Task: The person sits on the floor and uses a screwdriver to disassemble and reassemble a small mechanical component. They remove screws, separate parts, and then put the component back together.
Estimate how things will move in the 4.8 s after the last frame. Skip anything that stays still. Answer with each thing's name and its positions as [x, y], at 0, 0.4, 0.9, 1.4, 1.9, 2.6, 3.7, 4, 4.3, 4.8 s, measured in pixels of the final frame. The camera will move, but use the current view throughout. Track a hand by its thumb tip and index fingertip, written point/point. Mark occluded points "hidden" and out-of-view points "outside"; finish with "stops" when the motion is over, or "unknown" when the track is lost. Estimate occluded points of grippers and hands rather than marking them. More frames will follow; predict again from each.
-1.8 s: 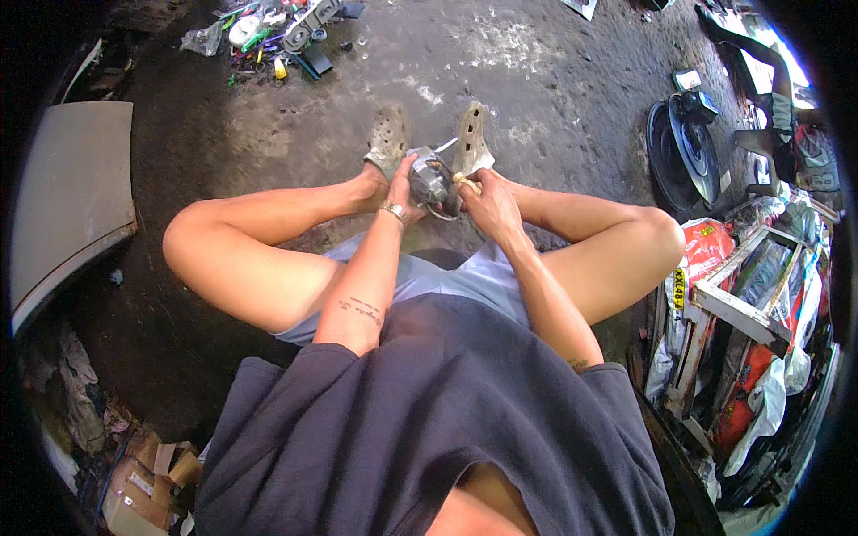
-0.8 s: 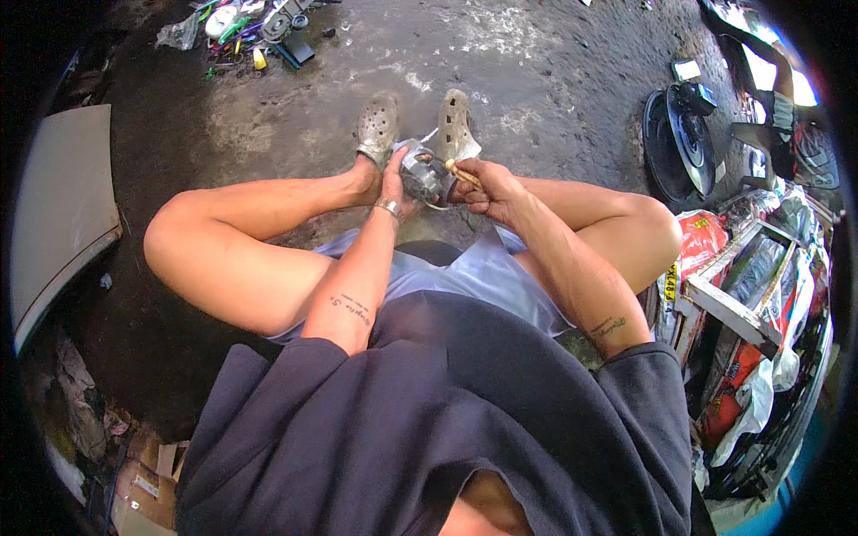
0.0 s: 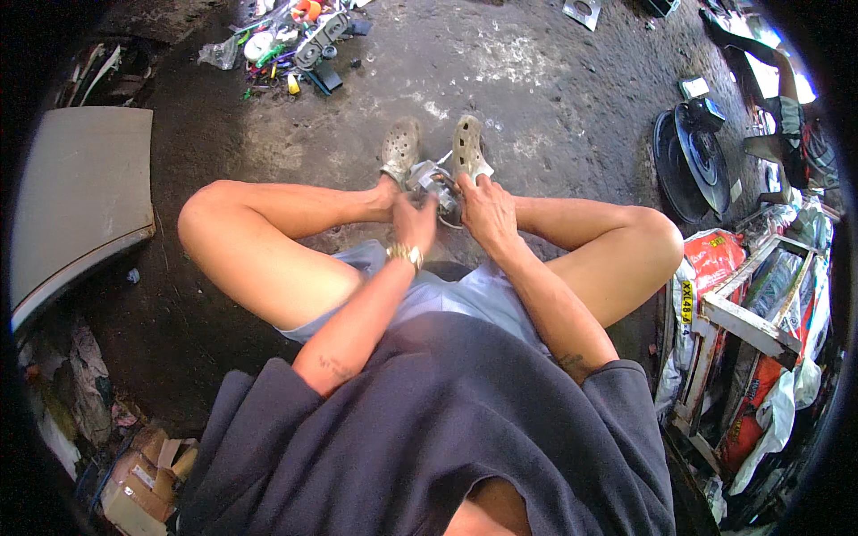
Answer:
yellow-handled screwdriver: [463, 184] [471, 188] [480, 193] [481, 190] [474, 190] [466, 192] [482, 194] [481, 195] [477, 218] hidden
left hand: [429, 191]/[426, 197] [458, 187]/[475, 197] [470, 177]/[491, 185] [469, 177]/[489, 184] [463, 179]/[483, 183] [457, 178]/[475, 185] [475, 181]/[493, 186] [479, 185]/[489, 191] [499, 211]/[510, 211] [500, 201]/[511, 203]
right hand: [462, 200]/[467, 186] [469, 195]/[480, 178] [490, 202]/[498, 187] [491, 200]/[499, 186] [486, 201]/[491, 184] [476, 213]/[490, 192] [491, 213]/[500, 194] [478, 183]/[484, 176] [453, 174]/[459, 173] [443, 168]/[454, 162]

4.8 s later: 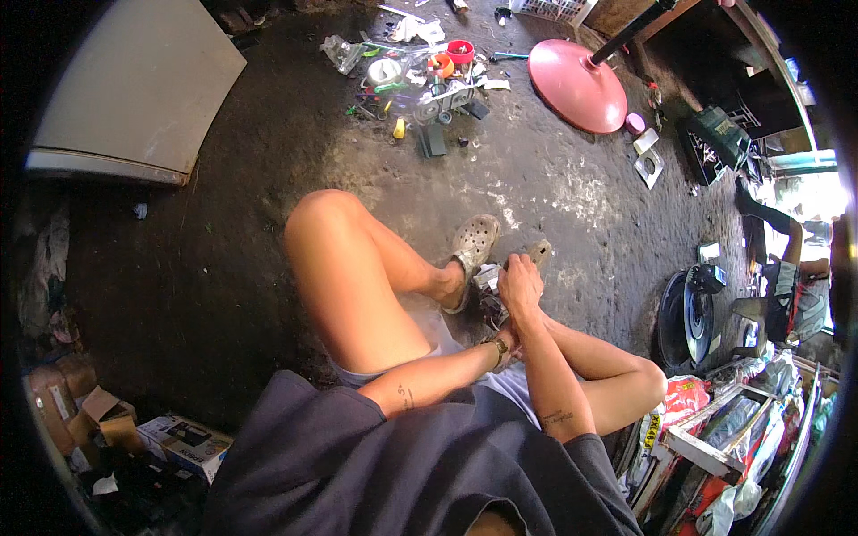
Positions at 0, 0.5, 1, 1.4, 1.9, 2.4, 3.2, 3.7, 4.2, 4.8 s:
yellow-handled screwdriver: hidden hidden hidden hidden [526, 324] [503, 315] [504, 313] [504, 308] [509, 310] [503, 302]
left hand: [535, 316]/[541, 319] [531, 312]/[537, 319] [533, 311]/[536, 318] [537, 313]/[533, 315] [532, 316]/[532, 322] [500, 298]/[505, 310] [499, 297]/[502, 311] [497, 293]/[508, 305] [502, 293]/[514, 305] [495, 291]/[505, 300]
right hand: [503, 271]/[512, 270] [502, 279]/[507, 286] [504, 283]/[511, 279] [504, 287]/[513, 280] [541, 256]/[550, 247] [504, 328]/[510, 313] [501, 316]/[504, 307] [513, 316]/[509, 319] [512, 326]/[518, 313] [501, 326]/[520, 307]

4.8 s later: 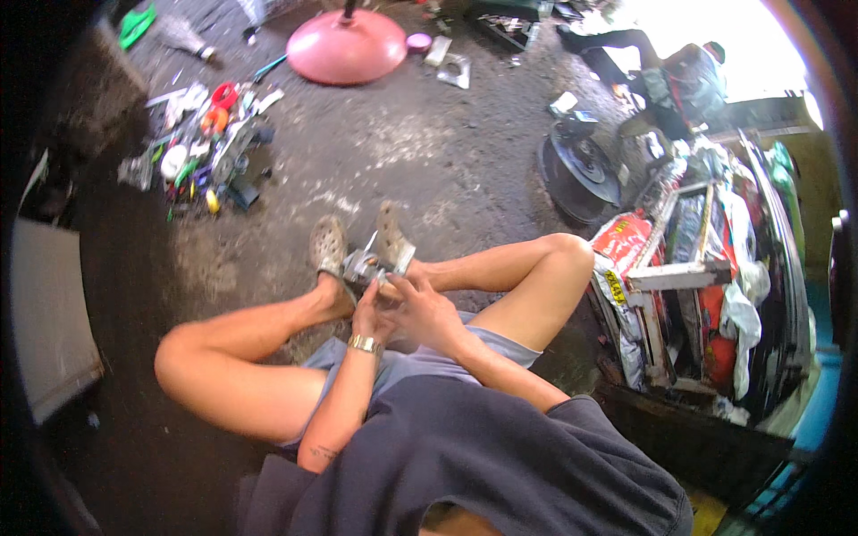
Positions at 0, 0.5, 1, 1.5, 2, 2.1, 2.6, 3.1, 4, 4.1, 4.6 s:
yellow-handled screwdriver: [383, 284] [373, 284] [364, 283] [383, 299] [380, 293] [383, 295] [389, 294] [385, 295] [419, 281] [422, 277] [417, 271]
left hand: [374, 279]/[389, 279] [343, 267]/[361, 275] [349, 274]/[367, 280] [368, 282]/[382, 286] [367, 279]/[387, 286] [367, 281]/[386, 289] [375, 281]/[396, 283] [373, 286]/[388, 286] [360, 273]/[361, 288] [355, 278]/[355, 293] [364, 276]/[355, 284]
right hand: [392, 308]/[398, 279] [373, 307]/[379, 292] [368, 314]/[374, 295] [391, 321]/[385, 301] [391, 318]/[389, 300] [393, 318]/[387, 301] [396, 314]/[393, 292] [393, 319]/[388, 297] [442, 303]/[434, 288] [452, 298]/[445, 285] [440, 293]/[435, 282]

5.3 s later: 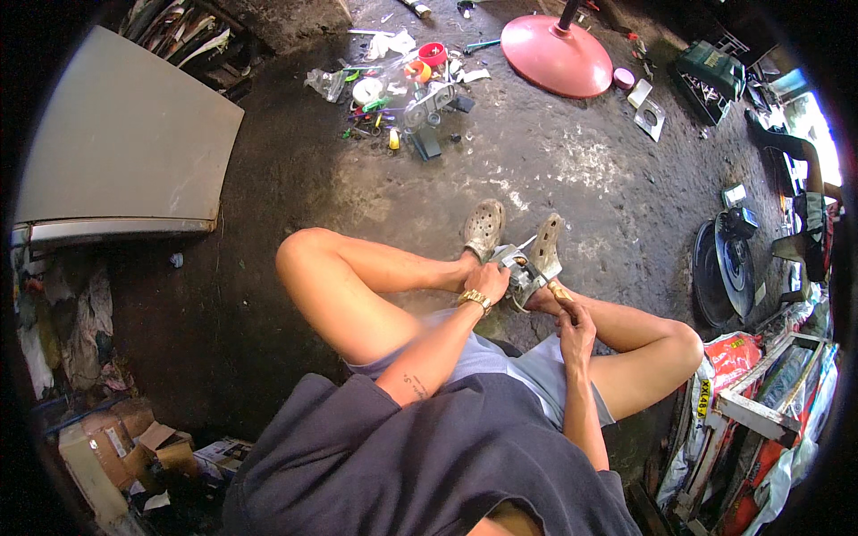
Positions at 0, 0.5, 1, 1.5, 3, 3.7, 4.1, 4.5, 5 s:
yellow-handled screwdriver: [554, 287] [551, 285] [547, 285] [549, 284] [564, 278] [544, 271] [533, 273] stops
left hand: [506, 267]/[495, 272] [510, 270]/[498, 278] [494, 265]/[487, 278] [509, 270]/[495, 281] [523, 269]/[500, 245] [480, 279]/[490, 253] [498, 257]/[497, 237] [498, 257]/[495, 241] [504, 262]/[502, 241]
right hand: [565, 311]/[564, 298] [560, 310]/[562, 298] [557, 309]/[558, 296] [555, 310]/[557, 298] [568, 301]/[574, 287] [548, 292]/[553, 277] [541, 291]/[545, 276] [539, 295]/[542, 280] [546, 293]/[549, 282]

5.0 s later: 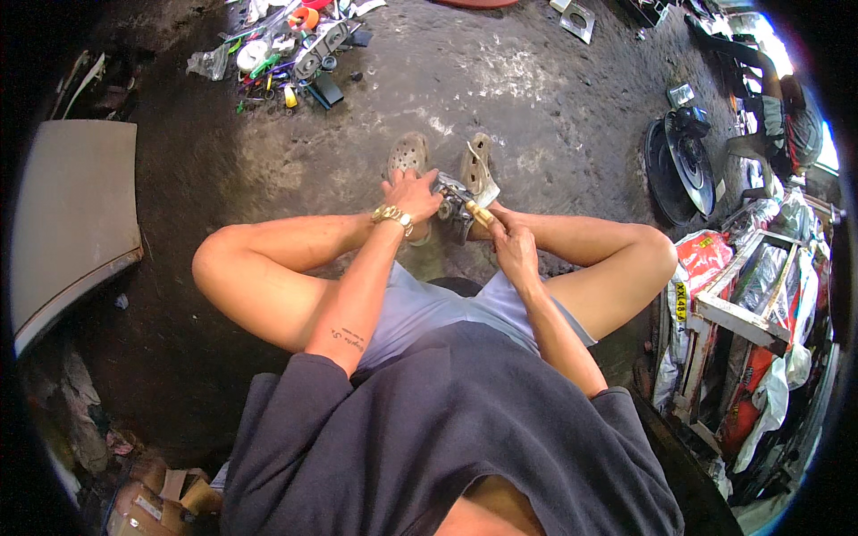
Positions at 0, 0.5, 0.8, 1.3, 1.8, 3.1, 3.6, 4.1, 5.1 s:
yellow-handled screwdriver: [473, 208] [469, 205] [469, 204] [474, 205] [478, 205] [486, 218] [482, 222] [490, 208] [499, 209]
left hand: [439, 196]/[432, 173] [444, 193]/[440, 171] [444, 192]/[438, 171] [460, 205]/[475, 191] [468, 205]/[478, 189] [479, 219]/[487, 202] [481, 222]/[485, 200] [479, 211]/[484, 195] [416, 200]/[437, 179]
right hand: [492, 220]/[492, 208] [473, 200]/[469, 212] [469, 214]/[479, 208] [474, 210]/[489, 198] [487, 218]/[495, 202] [499, 214]/[505, 206] [492, 223]/[497, 207] [501, 219]/[509, 204] [505, 236]/[512, 213]

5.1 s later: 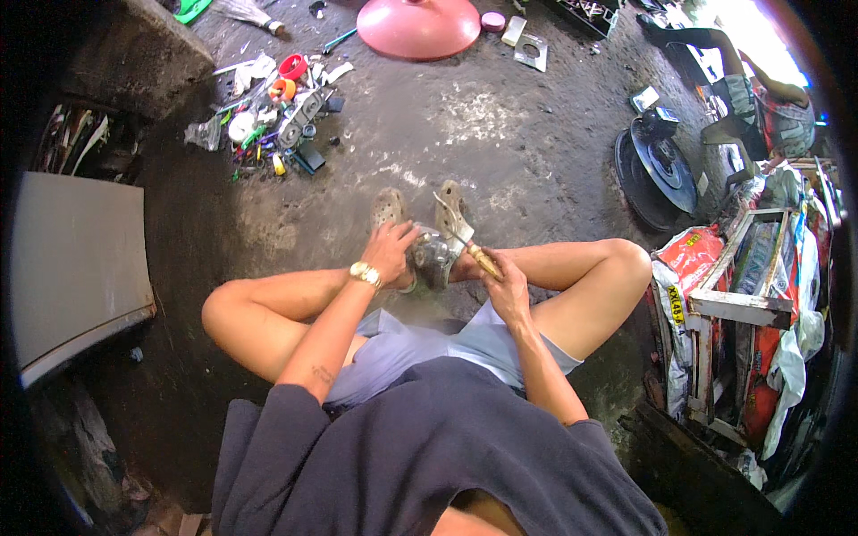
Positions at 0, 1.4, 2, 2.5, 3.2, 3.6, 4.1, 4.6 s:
left hand: [399, 251]/[417, 229] [397, 244]/[417, 225] [403, 244]/[420, 227] [420, 236]/[421, 232] stops
right hand: [483, 274]/[486, 251] [476, 270]/[479, 248] [475, 268]/[478, 246] [475, 266]/[477, 245] [473, 265]/[474, 244] [464, 267]/[469, 244] stops

